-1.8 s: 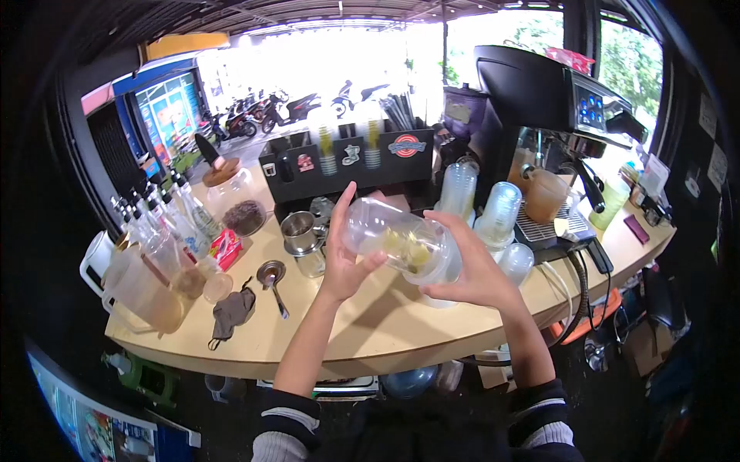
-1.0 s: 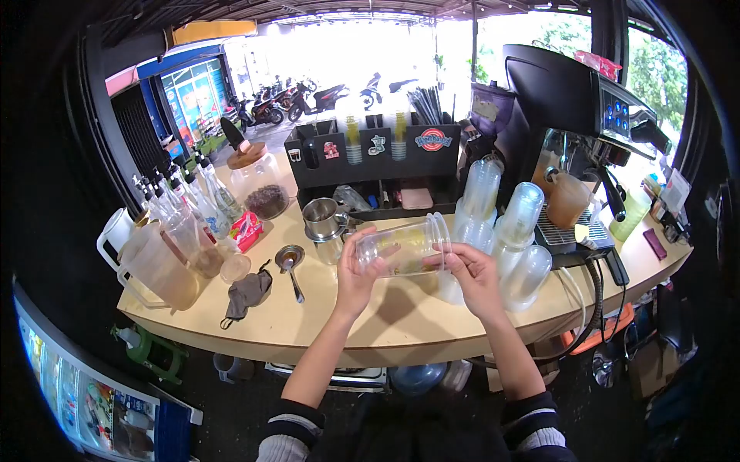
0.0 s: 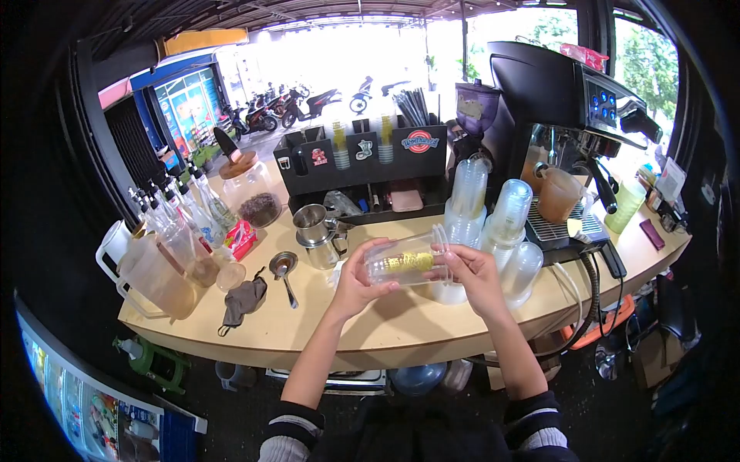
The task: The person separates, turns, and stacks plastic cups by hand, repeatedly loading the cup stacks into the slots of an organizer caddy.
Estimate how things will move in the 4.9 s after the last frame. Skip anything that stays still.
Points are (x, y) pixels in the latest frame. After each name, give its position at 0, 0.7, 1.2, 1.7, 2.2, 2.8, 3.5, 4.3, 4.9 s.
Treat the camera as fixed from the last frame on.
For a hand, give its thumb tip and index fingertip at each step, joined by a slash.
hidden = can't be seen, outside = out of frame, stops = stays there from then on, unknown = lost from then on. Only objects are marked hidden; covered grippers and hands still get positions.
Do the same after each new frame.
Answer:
clear plastic cups with yellow print: (406, 260) (385, 258) (315, 227) (264, 110) (325, 91) (332, 119) (337, 124) stops
clear plastic cups with yellow print: hidden hidden (463, 251) (463, 251) (463, 251) (463, 251) (463, 251) (460, 253) (459, 236)
left hand: (399, 287)/(386, 239) (369, 261)/(357, 239) (302, 233)/(284, 215) (269, 117)/(242, 99) (332, 87)/(315, 66) (343, 118)/(331, 99) (389, 223)/(381, 192) (463, 297)/(445, 258) (466, 296)/(446, 254)
right hand: (447, 254)/(432, 248) (427, 257)/(412, 253) (369, 246)/(362, 232) (365, 255)/(368, 238) (369, 254)/(370, 240) (365, 256)/(366, 241) (395, 249)/(394, 238) (451, 291)/(479, 236) (453, 273)/(475, 226)

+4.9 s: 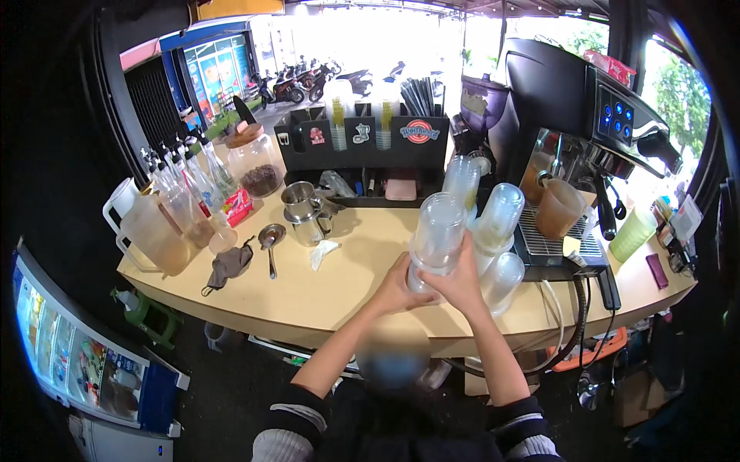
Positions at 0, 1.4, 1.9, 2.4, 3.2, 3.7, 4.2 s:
clear plastic cups with yellow print: (438, 233) (289, 204) (314, 198) (323, 192) (370, 75) (384, 88) (386, 110)
left hand: (436, 297)/(424, 250) (274, 216)/(275, 184) (294, 206)/(299, 175) (307, 202)/(306, 167) (367, 72)/(353, 43) (385, 75)/(375, 55) (389, 101)/(385, 79)
right hand: (423, 271)/(456, 226) (307, 196)/(304, 191) (337, 190)/(334, 185) (349, 184)/(344, 179) (403, 116)/(402, 112) (422, 106)/(409, 96) (410, 110)/(412, 104)

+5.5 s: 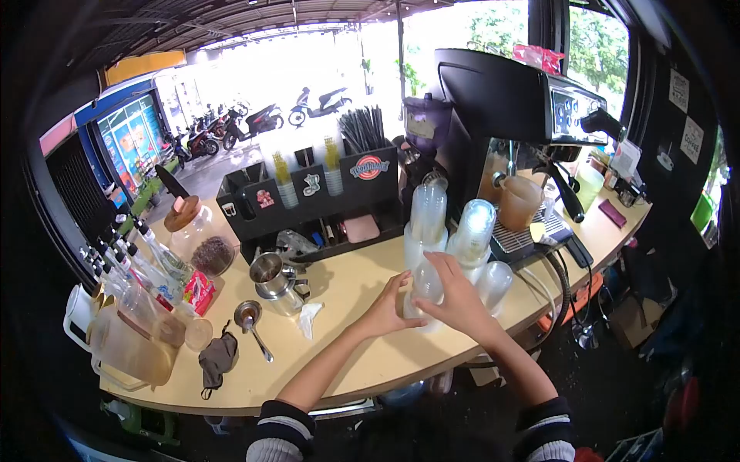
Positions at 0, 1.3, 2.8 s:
clear plastic cups with yellow print: (427, 285) (379, 259) (308, 265)
stack of clear plastic cups: (421, 312) (367, 289) (343, 296)
left hand: (425, 325)/(409, 271) (382, 312)/(346, 267) (308, 297)/(273, 250)
right hand: (420, 300)/(428, 258) (362, 310)/(387, 249) (349, 248)/(331, 239)

